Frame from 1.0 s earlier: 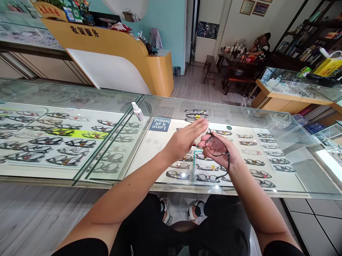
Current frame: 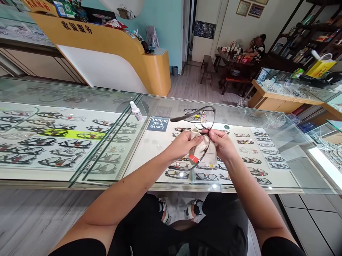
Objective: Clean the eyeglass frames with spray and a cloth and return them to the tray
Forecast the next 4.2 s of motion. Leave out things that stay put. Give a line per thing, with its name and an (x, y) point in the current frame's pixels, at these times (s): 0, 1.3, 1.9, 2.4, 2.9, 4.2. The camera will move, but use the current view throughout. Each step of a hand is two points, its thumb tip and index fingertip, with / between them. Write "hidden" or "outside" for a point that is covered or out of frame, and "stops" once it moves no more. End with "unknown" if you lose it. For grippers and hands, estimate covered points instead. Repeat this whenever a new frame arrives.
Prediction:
black eyeglasses with red tag: (205, 133) (204, 131) (210, 129) (204, 132) (199, 135) (199, 137)
cream cleaning cloth: (204, 149) (204, 149) (200, 146) (192, 131) (195, 135) (190, 138)
left hand: (210, 138)/(196, 146) (209, 145)/(206, 138) (201, 129)/(199, 138) (190, 120)/(194, 125) (198, 127)/(198, 134) (200, 131)/(197, 133)
right hand: (208, 132)/(202, 133) (207, 130)/(203, 131) (212, 127)/(207, 129) (208, 129)/(203, 133) (202, 134)/(204, 143) (203, 134)/(199, 141)

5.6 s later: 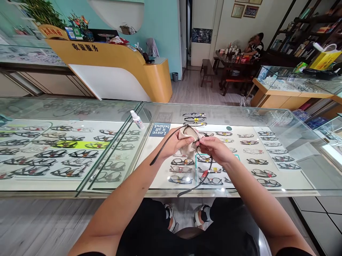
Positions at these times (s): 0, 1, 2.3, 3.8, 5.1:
black eyeglasses with red tag: (196, 141) (206, 138) (197, 157) (205, 132) (202, 133)
cream cleaning cloth: (188, 143) (183, 147) (184, 170) (198, 147) (196, 147)
left hand: (198, 140)/(196, 135) (185, 125)/(189, 134) (199, 152)/(199, 167) (207, 145)/(204, 143) (206, 146)/(204, 138)
right hand: (199, 140)/(197, 146) (216, 135)/(210, 139) (209, 150)/(203, 156) (207, 135)/(205, 137) (203, 138)/(201, 138)

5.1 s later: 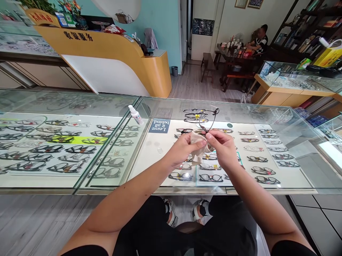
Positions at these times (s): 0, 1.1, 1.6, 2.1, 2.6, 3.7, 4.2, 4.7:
left hand: (210, 144)/(207, 136) (210, 142)/(207, 141) (210, 141)/(204, 137) (210, 146)/(207, 136) (212, 150)/(208, 141) (208, 139)/(205, 142) (205, 136)/(203, 143) (207, 137)/(201, 145)
right hand: (206, 135)/(204, 136) (205, 135)/(207, 141) (206, 134)/(205, 138) (208, 133)/(205, 134) (211, 130)/(207, 132) (210, 131)/(207, 135) (208, 134)/(207, 136) (206, 136)/(207, 139)

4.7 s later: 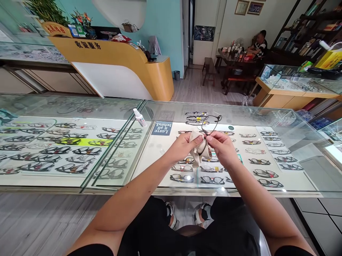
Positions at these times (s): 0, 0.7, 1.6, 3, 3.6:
black eyeglasses with red tag: (206, 133) (223, 126) (213, 133) (199, 120) (199, 121)
cream cleaning cloth: (199, 146) (186, 130) hidden hidden hidden
left hand: (207, 138)/(202, 146) (170, 110)/(177, 112) unknown
right hand: (206, 137)/(207, 140) (229, 123)/(223, 127) (219, 130)/(217, 137) (212, 135)/(220, 116) (211, 133)/(220, 117)

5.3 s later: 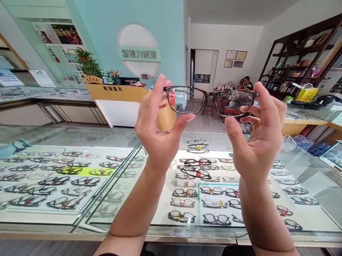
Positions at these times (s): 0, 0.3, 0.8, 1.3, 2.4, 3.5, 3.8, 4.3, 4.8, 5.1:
black eyeglasses with red tag: (211, 99) (210, 99) hidden hidden hidden (195, 149) (195, 150) (197, 151) (203, 164) (203, 170)

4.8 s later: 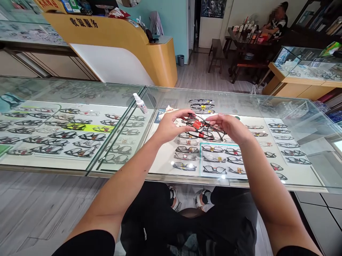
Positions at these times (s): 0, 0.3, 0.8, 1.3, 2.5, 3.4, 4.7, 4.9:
black eyeglasses with red tag: (206, 126) (205, 132) (205, 130) (204, 117) (201, 114) (200, 110) (207, 112) (208, 111)
left hand: (197, 130)/(195, 115) (198, 134)/(197, 120) (197, 134)/(196, 118) (194, 120)/(193, 121) (202, 124)/(200, 123) (194, 112)/(193, 111) (202, 110)/(201, 109) (204, 108)/(203, 107)
right hand: (215, 115)/(207, 120) (206, 129)/(205, 133) (207, 129)/(206, 129) (210, 122)/(209, 124) (202, 124)/(201, 124) (227, 105)/(223, 112) (219, 112)/(222, 109) (221, 112)/(223, 108)

